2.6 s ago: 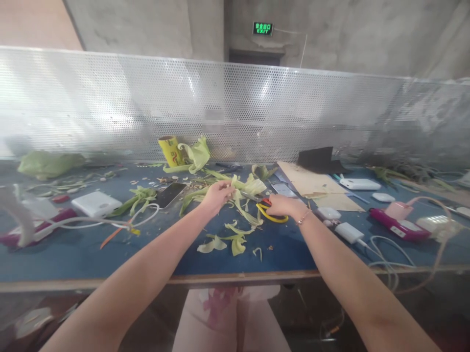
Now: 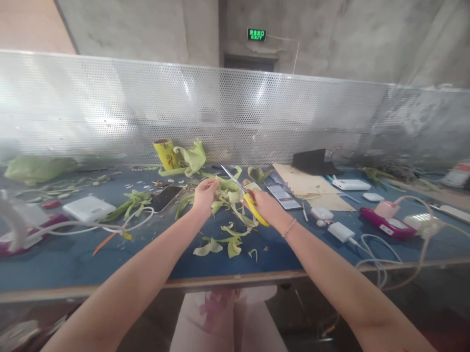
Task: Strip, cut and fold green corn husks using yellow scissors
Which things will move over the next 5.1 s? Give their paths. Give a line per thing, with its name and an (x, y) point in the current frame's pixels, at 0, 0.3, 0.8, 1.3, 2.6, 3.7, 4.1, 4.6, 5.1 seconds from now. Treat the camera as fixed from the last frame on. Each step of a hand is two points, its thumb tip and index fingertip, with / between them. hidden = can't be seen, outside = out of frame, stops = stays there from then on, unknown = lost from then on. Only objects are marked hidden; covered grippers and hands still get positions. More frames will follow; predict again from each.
yellow and red handled scissors: (246, 196) (251, 199) (245, 198) (240, 199) (235, 199) (263, 183) (254, 185) (262, 183) (251, 187)
small folded corn husk piece: (218, 184) (216, 183) (222, 186) (222, 185) (224, 188) (232, 189) (240, 189) (237, 187) (220, 177)
left hand: (222, 178)/(218, 181) (221, 180)/(219, 181) (226, 182)/(223, 184) (224, 178)/(220, 181) (223, 180)/(224, 180) (234, 187)/(229, 185) (238, 186)/(236, 189) (243, 193)/(236, 190) (226, 178)/(221, 182)
right hand: (241, 201)/(250, 199) (247, 206)/(253, 197) (240, 203)/(247, 205) (235, 205)/(242, 209) (230, 204)/(238, 207) (246, 192)/(251, 189) (245, 197)/(249, 193) (244, 191)/(249, 193) (240, 194)/(249, 197)

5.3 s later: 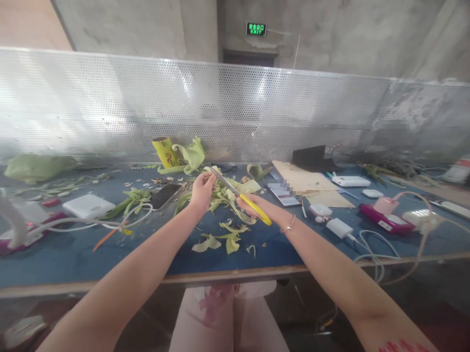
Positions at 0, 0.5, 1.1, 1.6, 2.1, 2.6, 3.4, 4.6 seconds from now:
yellow and red handled scissors: (241, 196) (240, 200) (243, 198) (243, 196) (244, 194) (244, 193) (250, 185) (275, 208)
small folded corn husk piece: (213, 173) (215, 174) (219, 175) (221, 176) (221, 177) (221, 177) (229, 182) (238, 187)
left hand: (218, 174)/(214, 176) (222, 180)/(216, 177) (225, 180)/(218, 179) (228, 181)/(219, 183) (230, 182)/(219, 183) (230, 182)/(220, 184) (232, 186)/(223, 183) (240, 186)/(231, 195)
right hand: (232, 203)/(244, 208) (237, 195)/(244, 217) (240, 188)/(244, 214) unknown

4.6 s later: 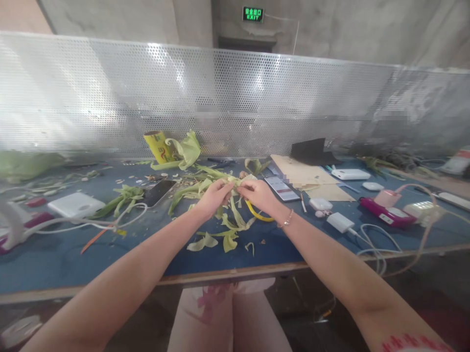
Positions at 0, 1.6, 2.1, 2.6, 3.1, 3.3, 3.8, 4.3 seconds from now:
small folded corn husk piece: (234, 183) (137, 194) (138, 191) hidden hidden hidden hidden hidden
bunch of long green corn husks: (215, 173) (215, 173) (215, 173) (215, 173) (215, 173) (215, 173) (201, 168) (229, 109)
broad pale husk piece: (249, 180) (249, 180) (249, 180) (233, 187) (209, 187) stops
left hand: (237, 182)/(228, 191) (143, 179)/(132, 186) (212, 184)/(212, 180) (219, 193)/(221, 196) (197, 181)/(196, 180) (203, 187)/(204, 187) (201, 188)/(202, 188) (205, 192)/(204, 190)
right hand: (238, 189)/(242, 197) (236, 205)/(237, 202) (253, 206)/(245, 203) (261, 194)/(254, 191) (247, 195)/(246, 195) (230, 180)/(227, 181) (219, 174)/(221, 174) (237, 124)/(239, 124)

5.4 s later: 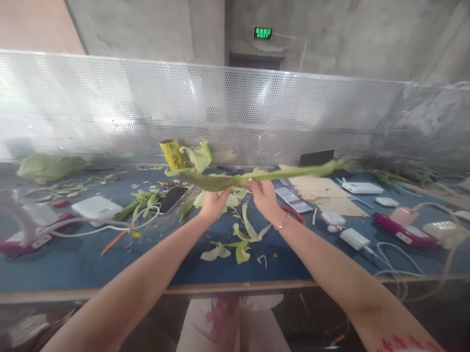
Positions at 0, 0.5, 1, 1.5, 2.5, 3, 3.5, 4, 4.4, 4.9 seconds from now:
bunch of long green corn husks: (236, 180) (235, 186) (234, 183) (230, 181) (239, 186) (230, 188) (235, 181) (239, 179) (238, 177) (217, 169)
long tapered green husk leaf: hidden hidden hidden hidden hidden hidden (269, 226) (262, 235) (271, 225) (272, 228)
left hand: (232, 186)/(232, 180) (233, 188)/(232, 182) (220, 183)/(225, 175) (207, 176)/(218, 171) (234, 189)/(231, 187) (225, 184)/(221, 179) (237, 189)/(228, 180) (238, 201)/(234, 185) (243, 198)/(240, 187) (234, 185)/(231, 183)
right hand: (248, 179)/(246, 179) (239, 190)/(242, 184) (258, 175)/(248, 176) (255, 175)/(246, 177) (247, 206)/(239, 192) (247, 207)/(234, 203) (241, 193)/(240, 196) (246, 185)/(244, 186) (243, 187)/(247, 188) (242, 196)/(241, 192)

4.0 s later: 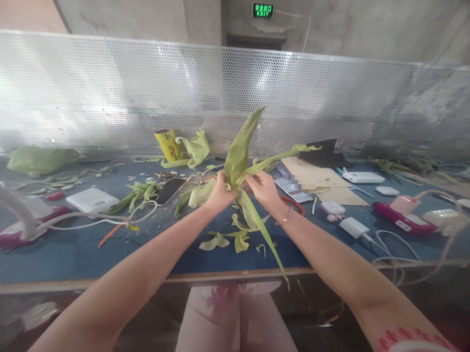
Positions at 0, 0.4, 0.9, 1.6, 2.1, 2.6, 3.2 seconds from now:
bunch of long green corn husks: (236, 168) (236, 167) (214, 159) (210, 152) (207, 151) (225, 127) (240, 165)
long tapered green husk leaf: (261, 225) (270, 215) (270, 217) (266, 215) (256, 204) (275, 199) (250, 209)
left hand: (237, 192)/(232, 175) (241, 188)/(238, 178) (231, 175)/(229, 173) (229, 170)/(231, 171) (215, 164)/(216, 163) (223, 147)/(221, 140) (253, 179)/(248, 182)
right hand: (244, 175)/(243, 176) (241, 177)/(245, 178) (240, 187)/(240, 182) (236, 180)/(244, 190) (254, 171)/(256, 182) (274, 154)/(269, 162) (250, 174)/(250, 174)

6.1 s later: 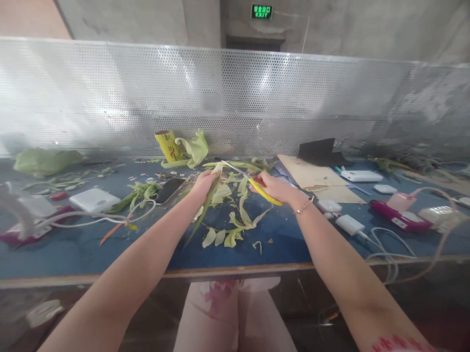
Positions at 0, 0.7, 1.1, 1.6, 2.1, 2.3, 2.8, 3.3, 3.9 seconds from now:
yellow and red handled scissors: (253, 183) (249, 188) (249, 188) (250, 187) (260, 187) (258, 181) (259, 191) (263, 205) (263, 205)
long tapered green husk leaf: (208, 198) (205, 203) (204, 205) (208, 204) (217, 203) (219, 204) (231, 206) (235, 209) (234, 202)
left hand: (223, 171)/(221, 175) (228, 178)/(226, 180) (229, 181)/(227, 184) (229, 181)/(227, 183) (226, 173)/(229, 178) (225, 173)/(228, 180) (230, 177)/(228, 180) (240, 183)/(237, 187) (236, 173)/(238, 180)
right hand: (251, 189)/(257, 185) (247, 194)/(255, 190) (247, 192)/(256, 192) (248, 190)/(258, 191) (257, 186)/(268, 188) (254, 181)/(264, 185) (258, 192)/(263, 196) (238, 181)/(238, 183) (241, 178)/(238, 181)

